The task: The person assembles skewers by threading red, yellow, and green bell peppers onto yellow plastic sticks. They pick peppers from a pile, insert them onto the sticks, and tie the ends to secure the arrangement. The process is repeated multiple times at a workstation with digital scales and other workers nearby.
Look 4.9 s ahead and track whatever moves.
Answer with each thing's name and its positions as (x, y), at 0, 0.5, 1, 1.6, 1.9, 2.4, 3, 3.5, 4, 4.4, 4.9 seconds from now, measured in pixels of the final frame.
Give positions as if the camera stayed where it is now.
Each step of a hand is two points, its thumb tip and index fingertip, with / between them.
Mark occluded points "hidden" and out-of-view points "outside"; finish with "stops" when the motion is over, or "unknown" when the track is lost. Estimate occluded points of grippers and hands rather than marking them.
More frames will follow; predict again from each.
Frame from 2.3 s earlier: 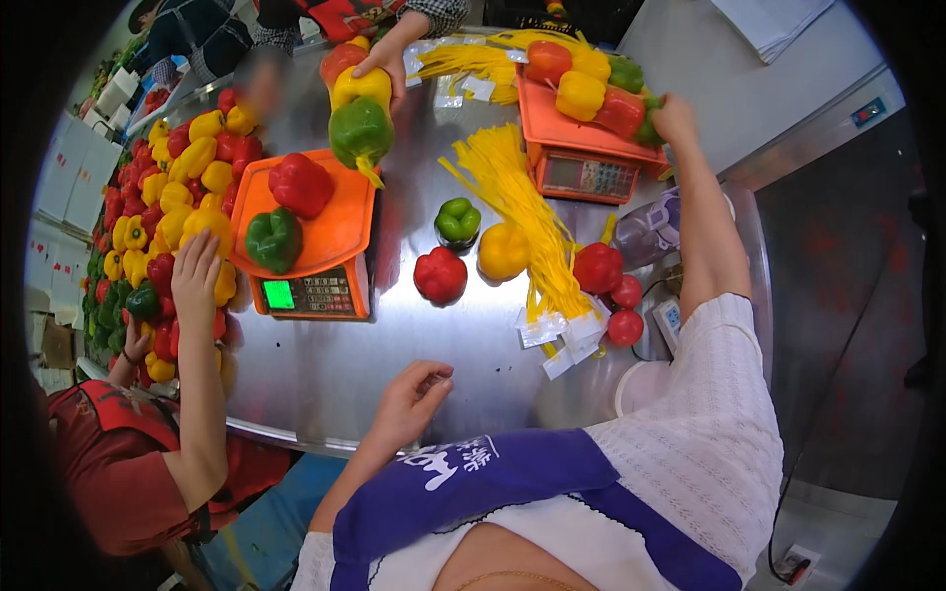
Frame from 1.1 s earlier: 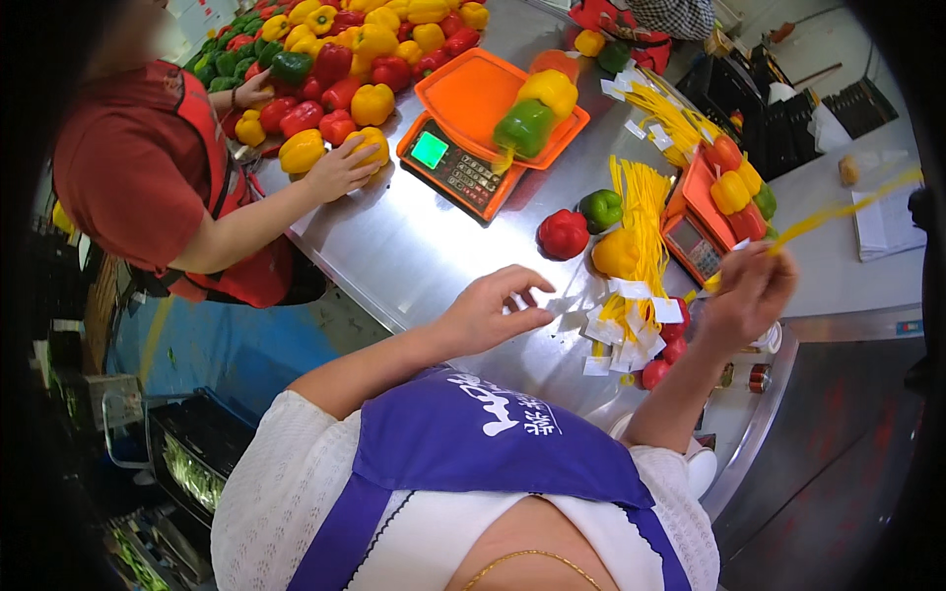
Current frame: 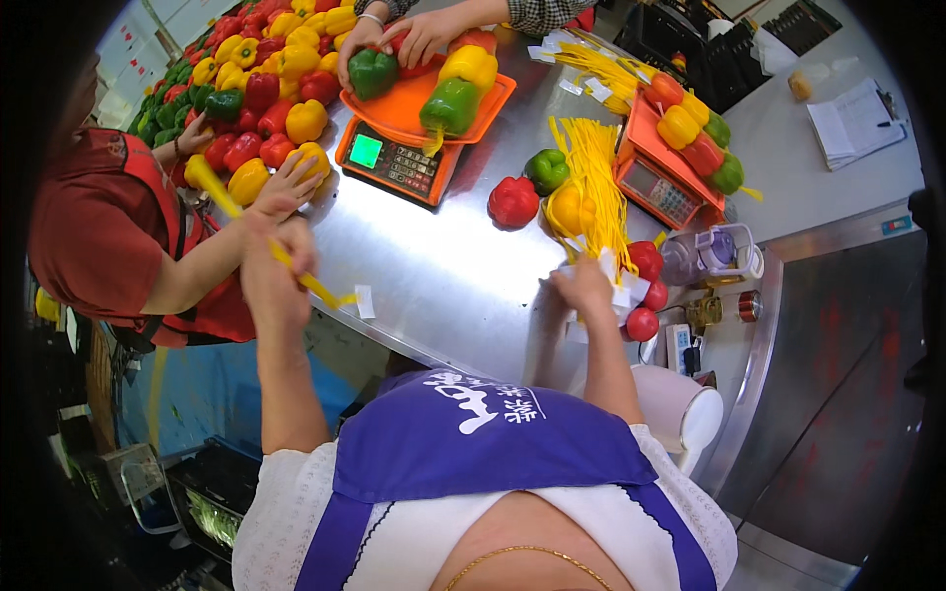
yellow mesh sleeve with white label: (273, 248) (471, 307) (489, 286) (496, 263) (495, 263) (481, 282) (511, 285) (505, 281) (498, 286) (500, 283) (506, 282)
left hand: (251, 209)/(295, 207) (508, 275)/(503, 295) (510, 265)/(510, 263) (508, 238)/(508, 237) (510, 265)/(513, 254) (487, 227)/(484, 228) (493, 256)/(496, 249) (497, 252)/(493, 251) (486, 236)/(488, 238) (482, 248)/(490, 246) (483, 271)/(488, 274)
right hand: (556, 274)/(579, 265) (538, 260)/(535, 251) (531, 242)/(531, 229) (526, 252)/(527, 248) (557, 222)/(552, 229) (506, 269)/(498, 271) (537, 241)/(529, 237) (525, 244)/(519, 242) (510, 254)/(506, 258) (524, 254)/(519, 252) (541, 247)/(542, 256)

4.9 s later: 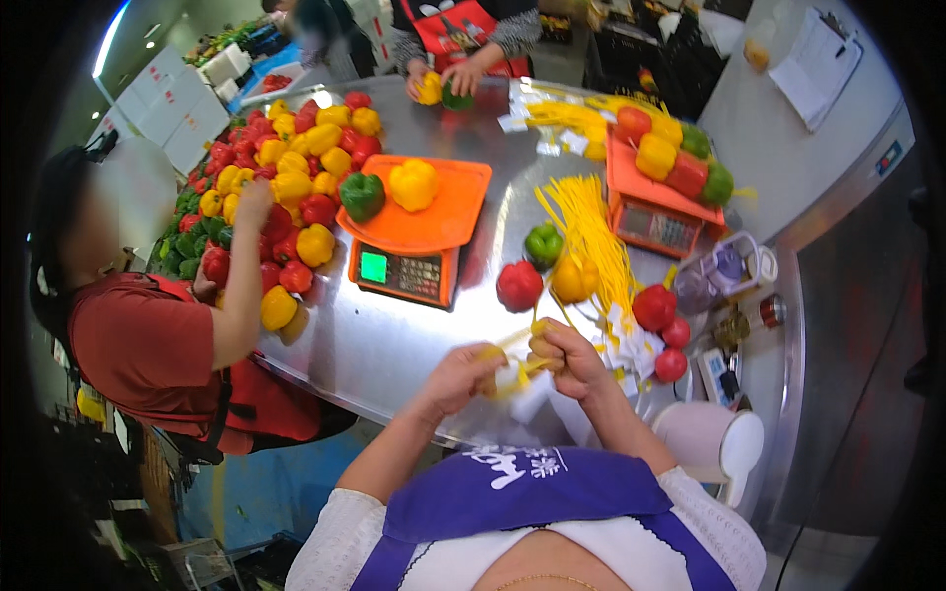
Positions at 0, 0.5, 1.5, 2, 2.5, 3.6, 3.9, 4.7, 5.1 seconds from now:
yellow mesh sleeve with white label: (520, 366) (532, 349) (524, 282) (516, 288) (587, 263) (584, 283) (546, 234) (566, 265) (545, 281)
red bell pepper: (519, 285) (519, 285) (519, 285) (519, 285) (588, 266) (588, 271) (551, 212) (590, 293) (554, 324)
yellow bell pepper: (573, 278) (573, 278) (573, 278) (573, 278) hidden (574, 299) (539, 240) (563, 264) (544, 282)
left hand: (498, 361)/(504, 362) (512, 361)/(518, 359) (503, 272)/(508, 268) (496, 266)/(504, 264) (570, 243)/(569, 244) (549, 260)/(547, 266) (520, 209)/(519, 217) (520, 233)/(514, 238) (515, 225)/(514, 231)
right hand: (544, 328)/(547, 335) (546, 325)/(542, 321) (541, 284)/(539, 277) (538, 276)/(533, 268) (613, 247)/(611, 250) (611, 245)/(600, 237) (570, 208)/(567, 203) (563, 236)/(560, 244) (559, 222)/(558, 230)

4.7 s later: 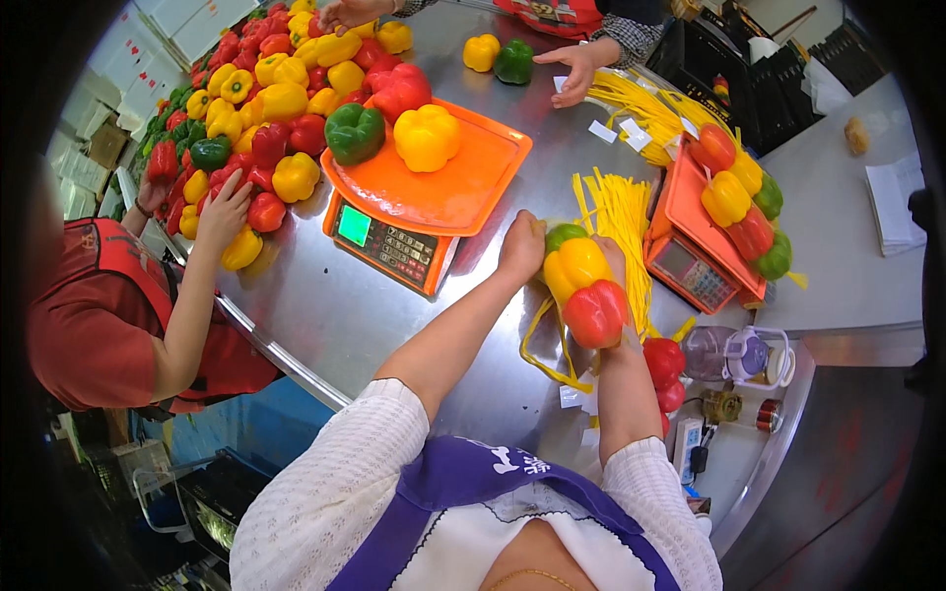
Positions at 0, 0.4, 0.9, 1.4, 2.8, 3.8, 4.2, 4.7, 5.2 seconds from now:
yellow mesh sleeve with white label: (579, 272) (552, 291) (524, 321) (473, 404) (474, 393) (472, 386) (460, 368) (474, 380) (471, 387)
red bell pepper: (596, 313) (548, 347) (461, 362) (426, 443) (402, 416) (404, 415) (402, 374) (389, 380) (387, 396)
yellow bell pepper: (576, 269) (551, 291) (495, 362) (443, 447) (453, 407) (454, 389) (450, 370) (461, 384) (458, 391)
green bell pepper: (565, 236) (558, 241) (540, 317) (468, 423) (523, 381) (509, 385) (507, 367) (507, 377) (503, 385)
left hand: (540, 223)/(532, 225) (538, 215)/(535, 221) (519, 274)/(516, 274) (439, 393)/(454, 397) (473, 430)/(477, 347) (444, 429)/(447, 361) (408, 333)/(406, 299) (466, 423)/(462, 351) (463, 434)/(457, 362)
right hand: (586, 234)/(580, 242) (590, 228)/(585, 236) (614, 295)/(605, 293) (523, 392)/(522, 387) (609, 304)/(592, 323) (588, 323)/(569, 334) (580, 313)/(560, 326) (580, 313)/(561, 326) (572, 313)/(554, 327)

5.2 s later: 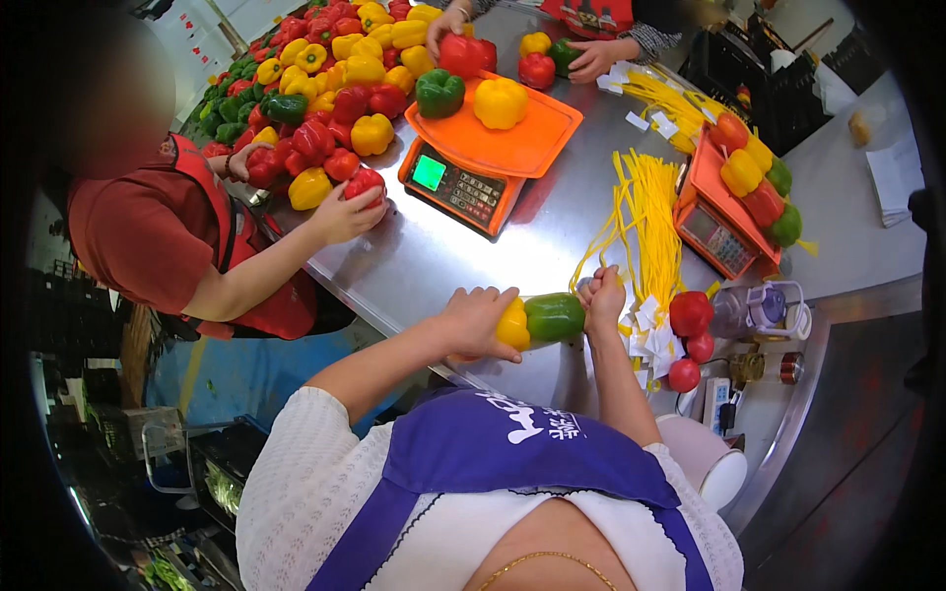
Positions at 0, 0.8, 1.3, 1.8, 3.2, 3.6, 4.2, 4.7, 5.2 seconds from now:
yellow mesh sleeve with white label: (523, 322) (561, 314) (564, 321) (567, 301) (554, 318) (556, 316) (562, 343) (559, 326) (510, 334)
red bell pepper: (451, 313) (460, 317) (456, 326) (458, 326) hidden hidden hidden hidden (472, 348)
yellow bell pepper: (511, 324) (480, 309) (473, 318) (473, 317) (505, 357) (503, 358) hidden hidden (491, 343)
green bell pepper: (554, 318) (546, 336) (538, 354) (548, 335) (540, 330) (542, 329) (549, 359) (548, 348) (531, 326)
left hand: (515, 360)/(514, 294) (584, 339)/(598, 265) (571, 343)/(578, 317) (569, 312)/(569, 306) (555, 311)/(557, 301) (557, 316)/(554, 305) (553, 347)/(569, 346) (537, 334)/(553, 322) (535, 307)/(526, 303)
right hand: (615, 264)/(599, 276) (613, 291)/(587, 307) (613, 291)/(606, 308) (578, 313)/(586, 268) (581, 305)/(584, 270) (613, 296)/(603, 281) (581, 309)/(587, 296) (584, 300)/(589, 287) (563, 287)/(576, 278)

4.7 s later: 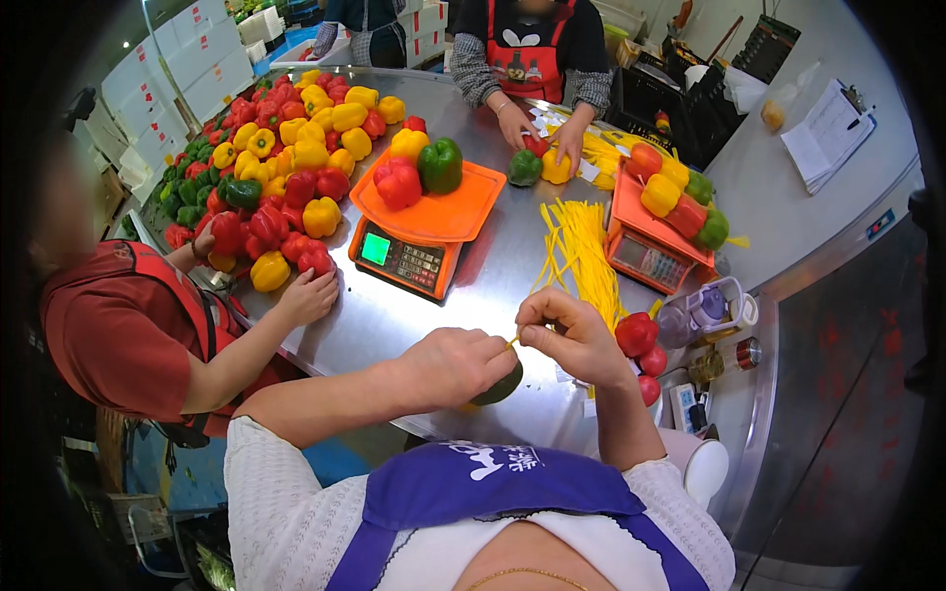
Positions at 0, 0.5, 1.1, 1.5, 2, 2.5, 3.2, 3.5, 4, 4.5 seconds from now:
yellow mesh sleeve with white label: (506, 362) (466, 379) (449, 359) (451, 366) (455, 371) (460, 379) (463, 371) (459, 375) (463, 376) (462, 385)
yellow bell pepper: hidden (450, 389) (442, 370) (448, 372) (446, 379) (451, 391) (455, 388) (449, 390) (454, 394) (451, 402)
green bell pepper: (500, 383) (483, 368) (460, 331) (461, 335) (473, 356) (470, 365) (470, 356) (467, 362) (469, 367) (472, 371)
left hand: (488, 373)/(500, 360) (482, 351)/(475, 350) (461, 310)/(453, 319) (454, 321)/(451, 325) (466, 326)/(467, 319) (468, 324)/(471, 318) (460, 326)/(458, 320) (460, 332)/(460, 324) (463, 335)/(464, 329) (465, 346)/(477, 335)
right hand: (522, 334)/(524, 323) (505, 330)/(515, 319) (472, 364)/(464, 321) (487, 330)/(484, 303) (475, 325)/(478, 319) (481, 331)/(486, 331) (477, 326)/(475, 316) (478, 334)/(478, 326) (478, 316)/(484, 311) (488, 330)/(480, 318)

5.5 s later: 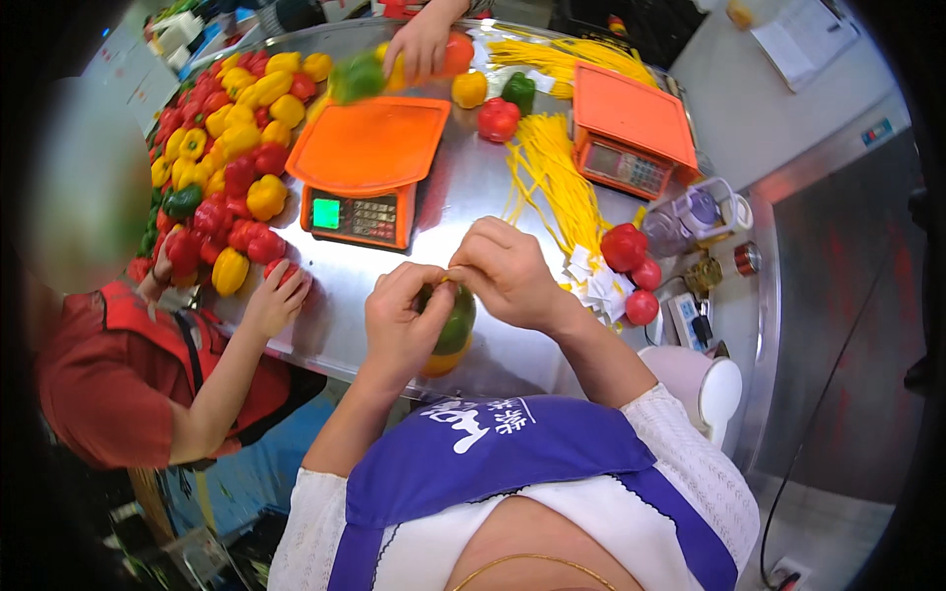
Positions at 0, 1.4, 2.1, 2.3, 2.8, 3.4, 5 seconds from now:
yellow mesh sleeve with white label: (449, 334) (453, 244) (628, 88) stops
red bell pepper: hidden (474, 304) (623, 118) stops
yellow bell pepper: (443, 359) (458, 249) (627, 86) stops
green bell pepper: (452, 316) (426, 193) (630, 66) (624, 65) (624, 65) (624, 65) hidden
red bell pepper: (498, 120) (498, 120) (498, 120) (498, 120) (503, 130) (505, 139) (481, 348)
yellow bell pepper: (469, 89) (469, 89) (469, 89) (469, 89) (474, 88) (485, 98) (446, 290)
green bell pepper: (517, 93) (517, 93) (517, 93) (517, 93) (518, 94) (523, 100) (492, 296)
left hand: (443, 285)/(443, 278) (418, 193)/(400, 176) (503, 203)/(478, 162) (505, 120)/(470, 91) (490, 94)/(449, 80) (503, 103)/(469, 94) (439, 317)/(425, 291)
right hand: (456, 272)/(464, 267) (480, 279)/(459, 235) (614, 103)/(641, 79) (529, 106)/(547, 70) (508, 102)/(538, 78) (510, 109)/(537, 88) (670, 147)/(669, 150)

